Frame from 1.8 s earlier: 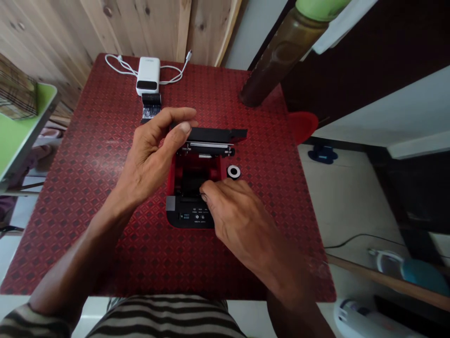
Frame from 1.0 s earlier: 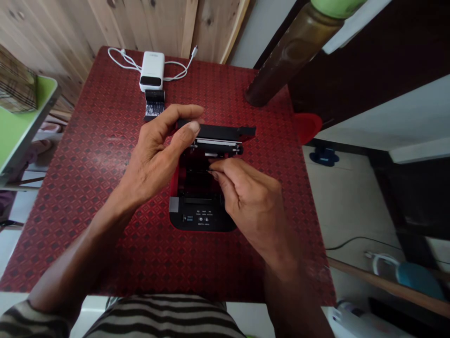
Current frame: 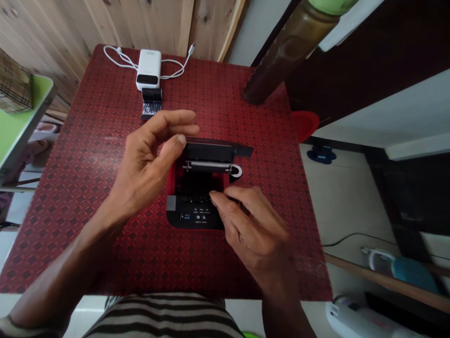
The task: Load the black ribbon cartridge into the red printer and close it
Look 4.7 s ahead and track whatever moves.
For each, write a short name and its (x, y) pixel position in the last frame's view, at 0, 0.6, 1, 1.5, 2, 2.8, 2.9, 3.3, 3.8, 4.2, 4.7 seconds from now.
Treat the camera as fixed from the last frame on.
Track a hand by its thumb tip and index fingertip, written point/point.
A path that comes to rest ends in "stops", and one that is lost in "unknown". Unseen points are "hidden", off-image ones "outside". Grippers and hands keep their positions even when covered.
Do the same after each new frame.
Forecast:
red and black printer: (199, 188) (201, 183) (201, 185) (201, 184) (201, 185) (202, 184) (202, 184) (203, 185) (200, 180) stops
black ribbon roll with white core: (197, 186) hidden hidden hidden hidden hidden hidden (198, 181) (194, 181) (191, 178) (312, 224)
left hand: (191, 134)/(196, 120) (187, 180)/(177, 145) (185, 184)/(175, 150) (185, 187)/(176, 152) (171, 187)/(169, 164) (176, 196)/(173, 168) (177, 196)/(173, 168) (176, 196)/(172, 168) (175, 200)/(171, 171) stops
right hand: (222, 199)/(208, 196) (220, 209)/(205, 201) (220, 210)/(206, 205) (221, 207)/(215, 194) (238, 212)/(236, 197) (214, 227)/(229, 204) (215, 227)/(229, 205) (217, 229)/(230, 205) (200, 176)/(191, 178) (193, 171)/(185, 174) (279, 222)/(295, 207)

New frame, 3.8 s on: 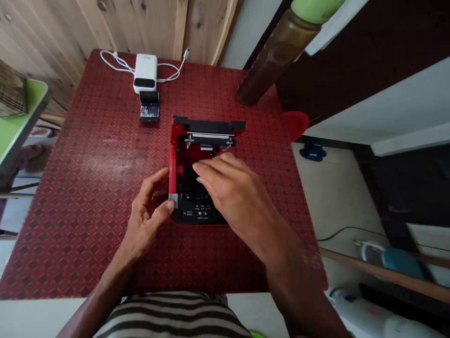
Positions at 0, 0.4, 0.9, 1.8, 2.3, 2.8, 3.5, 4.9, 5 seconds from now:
black ribbon roll with white core: (194, 179) (191, 177) (304, 213) (239, 224) stops
black ribbon roll with white core: (235, 171) (235, 171) (235, 171) (235, 171) (238, 172) (285, 196) (193, 178) (196, 175) (197, 175)
left hand: (176, 198)/(172, 171) (176, 197)/(172, 170) (174, 196)/(171, 170) (171, 197)/(170, 171) (173, 196)/(171, 170) (174, 197)/(172, 172) (176, 197)/(173, 173) (150, 160)/(151, 137) (156, 134)/(156, 111)
right hand: (200, 175)/(191, 177) (192, 171)/(185, 174) (276, 214)/(289, 199) (257, 220)/(249, 211) (229, 177)/(227, 168) (252, 207)/(250, 181) (205, 170)/(194, 171) (208, 180)/(202, 196) (213, 183)/(202, 196)

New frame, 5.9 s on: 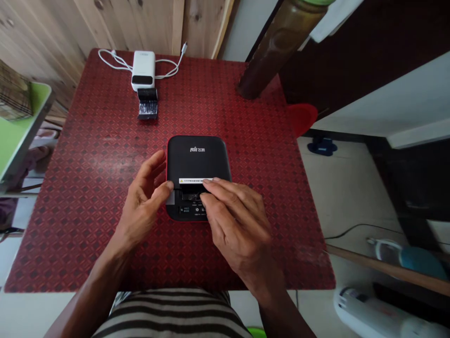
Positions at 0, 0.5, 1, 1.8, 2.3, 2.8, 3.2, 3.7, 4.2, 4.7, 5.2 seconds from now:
black ribbon roll with white core: hidden hidden hidden hidden (195, 175) (190, 173) (188, 170) (190, 163) (294, 131) (236, 154) (229, 152)
left hand: (175, 180)/(168, 154) (176, 178)/(170, 155) (171, 193)/(167, 166) stops
right hand: (209, 199)/(193, 201) (207, 200)/(196, 198) (217, 217)/(232, 190) (210, 218)/(237, 187) (210, 220)/(236, 186) (199, 168)/(189, 172) (195, 160)/(183, 161) (196, 163)/(189, 167) (275, 138)/(288, 131) (225, 157)/(232, 155) (237, 183)/(234, 177)

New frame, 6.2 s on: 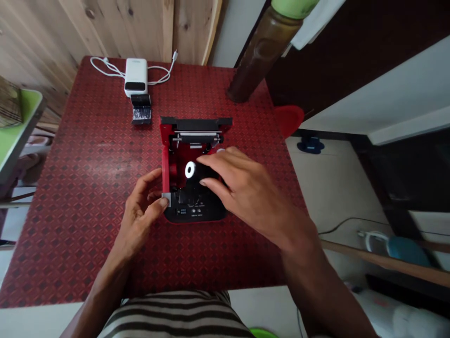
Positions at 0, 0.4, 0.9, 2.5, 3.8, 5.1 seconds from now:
black ribbon roll with white core: (198, 172) (187, 170) (186, 173) (190, 177) hidden hidden
left hand: (169, 195)/(164, 171) (169, 194)/(165, 170) (169, 194)/(165, 171) (156, 113)/(171, 118) (169, 190)/(165, 166) (170, 191)/(170, 168)
right hand: (205, 176)/(195, 172) (194, 167)/(187, 171) (190, 165)/(182, 171) (206, 191)/(195, 202) (221, 210)/(228, 190) (211, 221)/(236, 195)

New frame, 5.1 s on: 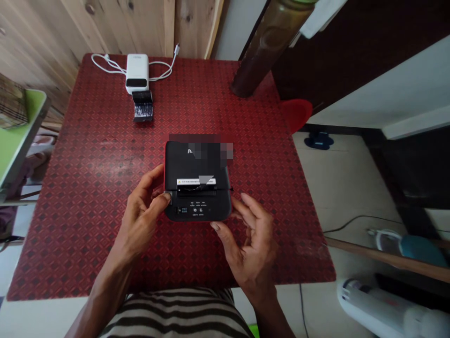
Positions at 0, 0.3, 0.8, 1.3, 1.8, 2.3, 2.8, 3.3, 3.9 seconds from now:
black ribbon roll with white core: hidden (192, 173) (188, 160) (187, 176) (188, 172) (277, 193) (230, 194) stops
black ribbon roll with white core: (225, 152) (225, 152) (225, 152) (225, 152) (225, 152) (225, 152) (225, 152) (227, 151) (262, 161)
right hand: (214, 219)/(240, 193) (215, 221)/(238, 193) (206, 162)/(188, 162) (198, 168)/(190, 169) (193, 170)/(186, 169) (264, 198)/(270, 186) (232, 204)/(222, 187) (223, 161)/(222, 147) (249, 176)/(246, 141)

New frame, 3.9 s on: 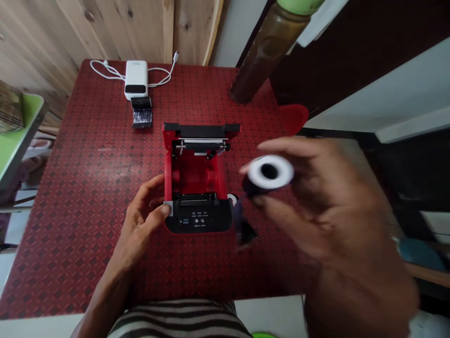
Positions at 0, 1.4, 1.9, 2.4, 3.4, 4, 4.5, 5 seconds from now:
black ribbon roll with white core: (266, 177) (188, 180) (193, 189) hidden hidden hidden (194, 184) (192, 184)
left hand: (170, 201)/(167, 176) (165, 198)/(163, 177) (161, 144)/(172, 142) (177, 188)/(170, 166) (169, 200)/(165, 175) (171, 199)/(166, 175) stops
right hand: (251, 187)/(247, 153) (196, 189)/(192, 202) (213, 209)/(201, 206) (207, 209)/(197, 207) (232, 232)/(226, 223) (235, 231)/(231, 219) (238, 235)/(233, 225) (208, 181)/(194, 181)

